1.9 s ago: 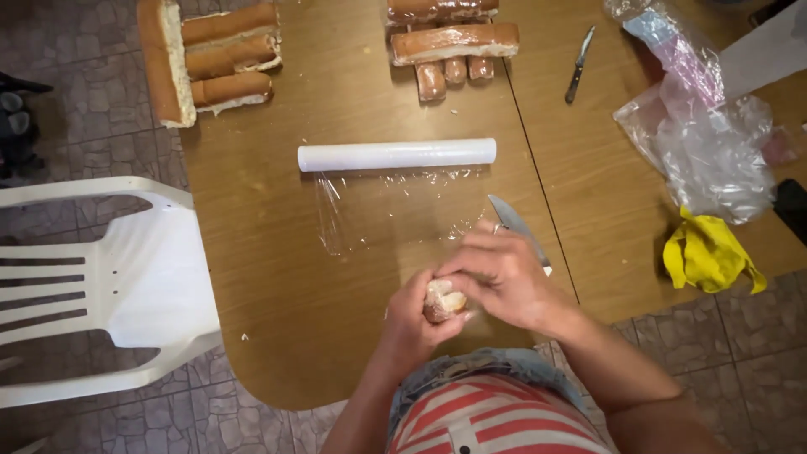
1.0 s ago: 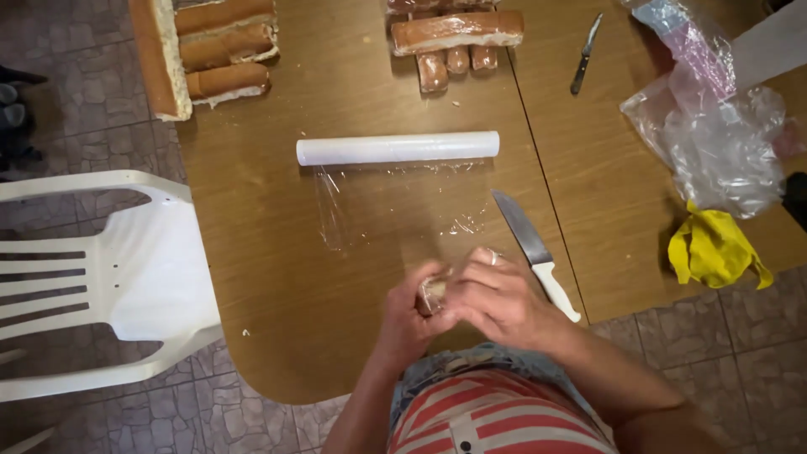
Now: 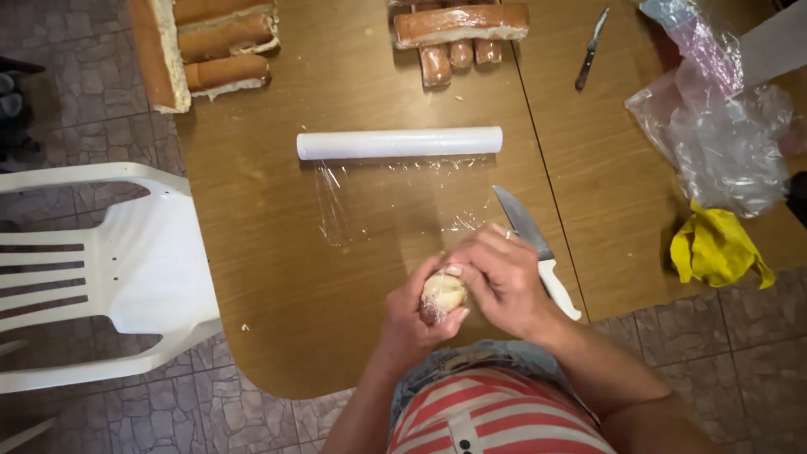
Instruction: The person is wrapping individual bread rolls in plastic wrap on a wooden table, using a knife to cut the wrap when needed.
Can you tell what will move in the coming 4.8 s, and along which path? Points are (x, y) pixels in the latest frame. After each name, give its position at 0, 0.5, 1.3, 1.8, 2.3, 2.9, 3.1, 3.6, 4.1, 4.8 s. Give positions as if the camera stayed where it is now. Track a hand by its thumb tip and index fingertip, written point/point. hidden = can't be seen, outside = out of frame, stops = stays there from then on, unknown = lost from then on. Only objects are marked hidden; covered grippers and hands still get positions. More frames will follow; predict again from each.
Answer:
bread roll in plastic wrap: (443, 295) (431, 296) (430, 288) (427, 289) (428, 289) (444, 294) (453, 292) (457, 290) (466, 278) (460, 268)
left hand: (468, 317)/(442, 259) (461, 305)/(435, 268) (463, 312)/(441, 274) (456, 302)/(434, 277) (460, 305)/(438, 267) (447, 297)/(453, 288) (455, 294)/(459, 291) (465, 298)/(464, 287) (479, 293)/(485, 286) (477, 277)/(473, 252)
right hand: (452, 263)/(450, 269) (448, 296)/(437, 282) (439, 299)/(441, 295) (437, 302)/(443, 293) (429, 298)/(436, 289) (463, 294)/(451, 295) (463, 289)/(471, 286) (485, 260)/(487, 268) (480, 235)/(483, 245) (471, 223)/(477, 230)

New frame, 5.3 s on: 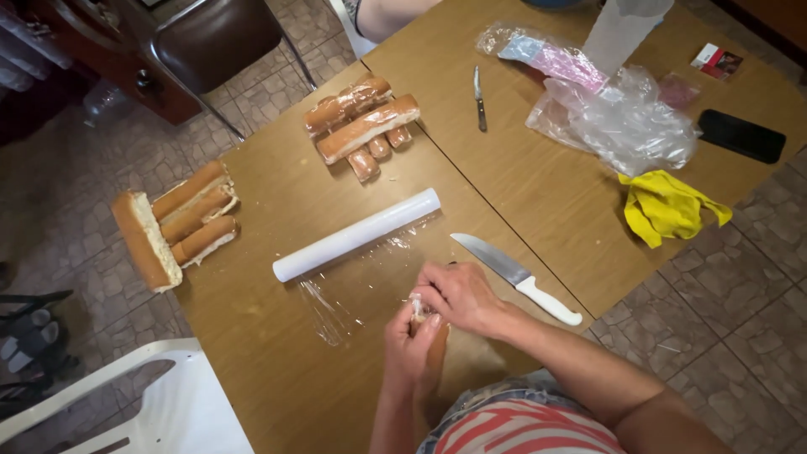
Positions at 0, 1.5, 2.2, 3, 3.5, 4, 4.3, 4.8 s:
bread roll in plastic wrap: (427, 328) (414, 335) (418, 322) (444, 356) (441, 355) (436, 350) (444, 347) (439, 343)
left hand: (436, 319)/(437, 316) (424, 320)/(401, 320) (351, 324)/(354, 322) (448, 384)/(415, 360) (446, 377)/(414, 359) (428, 362)/(409, 358) (444, 374)/(429, 349) (439, 375)/(418, 344)
right hand: (418, 286)/(427, 289) (418, 329)/(411, 303) (461, 339)/(463, 310) (474, 366)/(462, 329) (464, 360)/(461, 327) (462, 360)/(442, 324) (465, 366)/(440, 324) (460, 362)/(439, 320)

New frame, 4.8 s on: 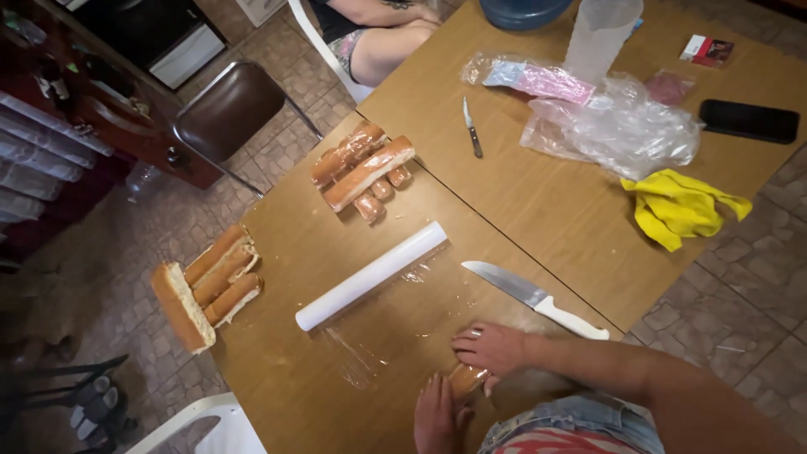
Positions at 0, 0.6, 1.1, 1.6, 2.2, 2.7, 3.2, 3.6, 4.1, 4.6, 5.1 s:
bread roll in plastic wrap: (465, 377) (461, 383) (462, 381) (462, 379) (463, 384) (444, 366) (442, 359) (443, 358) (465, 388) (472, 387) (482, 398)
left hand: (472, 409)/(445, 380) (453, 401)/(414, 372) (449, 398)/(448, 372) (475, 423)/(444, 390) (460, 426)/(446, 405) (445, 393)/(413, 366) (451, 382)/(418, 381) (450, 381)/(419, 381) (457, 417)/(439, 404) (460, 424)/(431, 401) (488, 414)/(456, 404)
right hand: (488, 396)/(462, 353) (464, 355)/(435, 323) outside/(381, 398) (482, 398)/(455, 354) (490, 382)/(473, 362) (459, 361)/(457, 331) (452, 364)/(458, 332) (453, 363)/(458, 331) (490, 393)/(490, 364) (502, 383)/(494, 348) (496, 398)/(495, 375)

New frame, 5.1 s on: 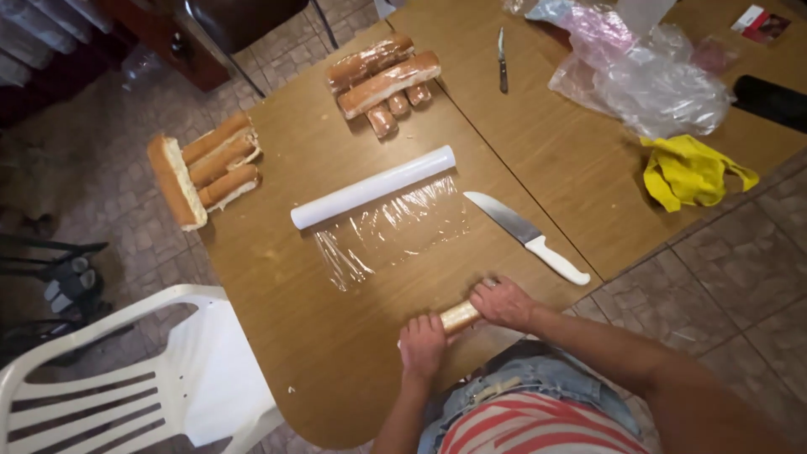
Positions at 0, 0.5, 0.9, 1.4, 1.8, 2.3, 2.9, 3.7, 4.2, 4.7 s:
bread roll in plastic wrap: (458, 318) (449, 317) (446, 316) (440, 311) (427, 290) (450, 319) (450, 256) (489, 95) (498, 104) (498, 104)
large white-handled knife: (530, 237) (530, 237) (530, 237) (530, 237) (530, 237) (530, 237) (530, 237) (530, 237) (526, 229) (550, 207)
left hand: (461, 332)/(433, 319) (466, 327)/(438, 305) (456, 332)/(435, 309) (445, 327)/(422, 302) (421, 290)/(398, 282) (397, 325)/(395, 323) (349, 316)/(336, 321) (332, 314)/(328, 316) (330, 268)/(319, 278) (342, 269)/(324, 279)
right hand: (471, 320)/(475, 299) (466, 336)/(456, 290) (462, 334)/(448, 288) (458, 323)/(448, 283) (433, 269)/(442, 251) (462, 309)/(448, 285) (466, 245)/(460, 222) (472, 97)/(493, 76) (510, 240)/(512, 221) (487, 217)/(494, 209)

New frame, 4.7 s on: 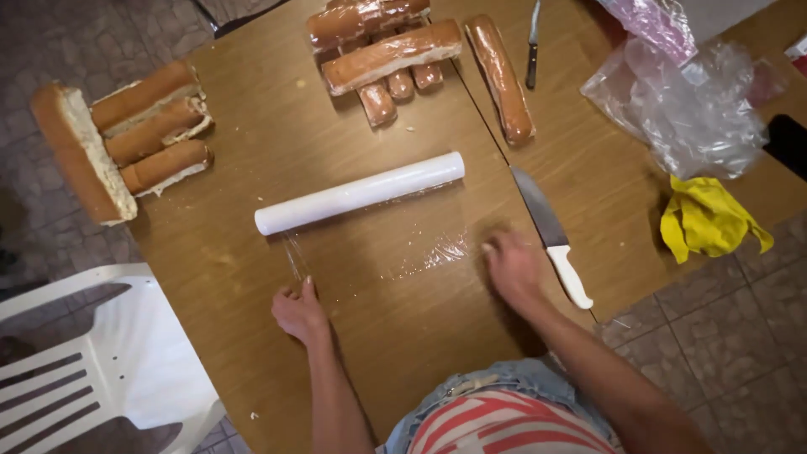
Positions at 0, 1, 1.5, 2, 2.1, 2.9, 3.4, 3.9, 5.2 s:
roll of plastic wrap: (359, 194) (359, 194) (359, 194) (362, 193) (363, 193) (351, 203) (365, 297) (375, 248) (410, 278)
left hand: (311, 283)/(289, 292) (312, 292)/(310, 300) (312, 292)/(309, 300) (315, 294)/(314, 296) (308, 293)/(307, 296) (187, 274)/(186, 268) outside outside (370, 337)/(355, 315)
right hand: (484, 244)/(493, 234) (455, 237)/(463, 241) (458, 251)/(469, 248) (465, 243)/(465, 236) (465, 229)/(463, 224) (494, 188)/(488, 175) (576, 357)/(573, 342) (552, 371)/(552, 362) (154, 235)/(182, 232)

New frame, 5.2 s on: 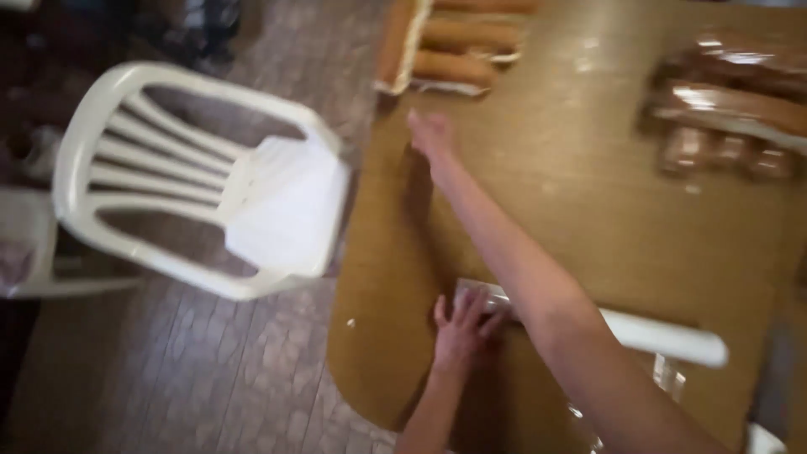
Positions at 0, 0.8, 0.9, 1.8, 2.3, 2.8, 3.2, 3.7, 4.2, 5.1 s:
long split bread roll: (400, 42) (425, 68) (433, 77) (499, 208) (543, 415) outside stops
left hand: (503, 341)/(507, 312) (453, 285)/(424, 259) (433, 233)/(411, 217) (461, 163)/(454, 161) (486, 395)/(466, 372) (493, 451)/(463, 427) (483, 449)/(448, 429) (441, 428)/(432, 419) outside/(453, 448) outside
right hand: (412, 116)/(429, 129) (422, 85)/(427, 93) (435, 104)/(436, 110) (553, 257)/(554, 244) outside/(621, 425) outside outside outside outside outside

